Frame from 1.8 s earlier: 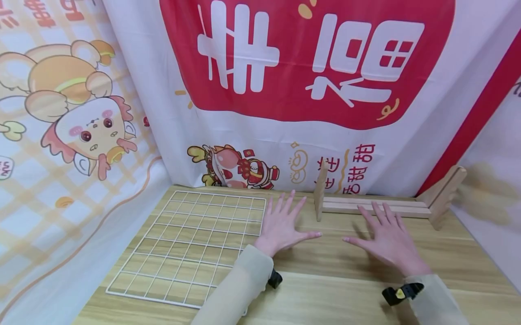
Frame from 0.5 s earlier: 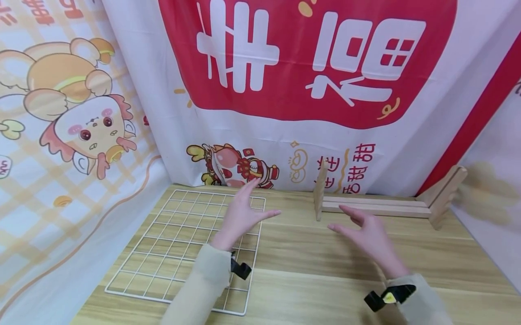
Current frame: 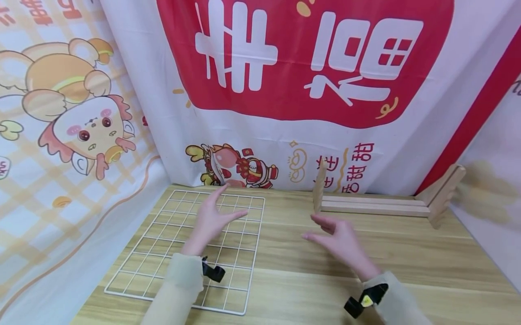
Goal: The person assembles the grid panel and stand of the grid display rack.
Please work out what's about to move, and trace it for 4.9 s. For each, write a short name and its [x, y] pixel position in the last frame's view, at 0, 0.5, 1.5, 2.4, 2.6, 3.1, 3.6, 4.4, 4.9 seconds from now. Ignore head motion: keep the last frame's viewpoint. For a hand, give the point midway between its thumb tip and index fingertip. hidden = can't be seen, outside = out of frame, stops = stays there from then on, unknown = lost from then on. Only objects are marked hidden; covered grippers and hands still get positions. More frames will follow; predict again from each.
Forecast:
white wire grid panel: [201, 242] [201, 242] [201, 242] [213, 242] [213, 242] [214, 242] [222, 245] [232, 248] [229, 250]
left hand: [233, 196] [208, 205] [162, 219] [168, 221] [168, 222] [169, 221] [173, 221] stops
right hand: [303, 225] [278, 239] [251, 254] [263, 248] [264, 247] [267, 244] [264, 244] [284, 233] [284, 235]

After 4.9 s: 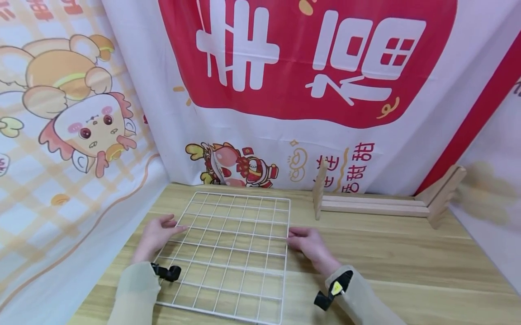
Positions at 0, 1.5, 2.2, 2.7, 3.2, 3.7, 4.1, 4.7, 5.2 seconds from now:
white wire grid panel: [229, 249] [221, 229] [221, 206] [220, 201] stops
left hand: [177, 220] [160, 200] [148, 182] [144, 180] [138, 180] [137, 177] [150, 178] [175, 176] [177, 177]
right hand: [284, 234] [283, 212] [289, 199] stops

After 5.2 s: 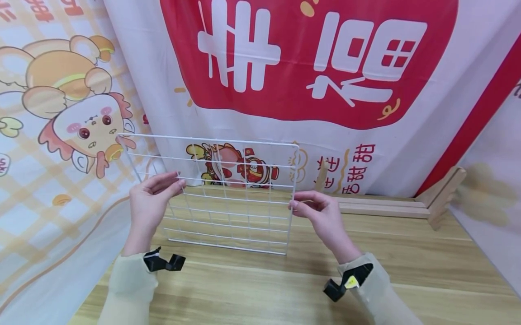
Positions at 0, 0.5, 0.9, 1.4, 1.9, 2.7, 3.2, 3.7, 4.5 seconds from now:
white wire grid panel: [217, 200] [215, 202] [211, 206] [208, 210] stops
left hand: [178, 177] [176, 179] [171, 180] [165, 184] stops
right hand: [288, 199] [287, 200] [284, 203] [305, 200] [352, 194] [414, 207] [440, 211] [447, 205] [446, 191]

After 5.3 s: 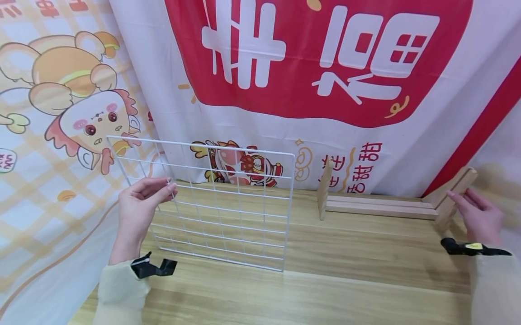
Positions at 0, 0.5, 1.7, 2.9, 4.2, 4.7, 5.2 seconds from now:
wooden rack stand: [383, 207] [383, 210] [363, 217] [323, 227] [315, 232] [306, 237] [298, 241]
right hand: [453, 192] [458, 192] [434, 196] [395, 206] [386, 207] [375, 213] [367, 217]

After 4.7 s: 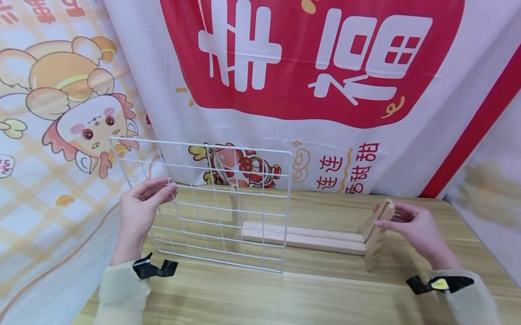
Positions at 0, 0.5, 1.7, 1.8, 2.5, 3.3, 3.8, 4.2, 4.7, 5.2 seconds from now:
white wire grid panel: [211, 209] [214, 208] [231, 214] [232, 214] [241, 199] [272, 176] [284, 165] [291, 155] [295, 151] [301, 139]
wooden rack stand: [304, 237] [296, 242] [296, 242] [295, 242] [295, 243] [295, 245] [294, 245] [294, 245] [293, 251] [293, 251]
left hand: [169, 182] [172, 181] [196, 182] [197, 181] [206, 163] [231, 135] [245, 119] [252, 106] [256, 103] [259, 90]
right hand: [373, 212] [364, 217] [364, 217] [364, 218] [364, 221] stops

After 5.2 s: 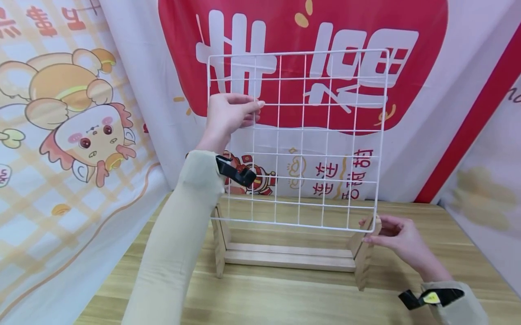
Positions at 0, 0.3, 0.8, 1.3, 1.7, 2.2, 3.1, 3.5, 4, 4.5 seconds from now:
white wire grid panel: [296, 145] [301, 136] [301, 134] [301, 135] [298, 134] [301, 137] [302, 145] [304, 153] [300, 158] [300, 164]
left hand: [255, 99] [258, 89] [259, 87] [260, 89] [258, 90] [259, 90] [256, 98] [259, 107] [255, 115] [254, 121]

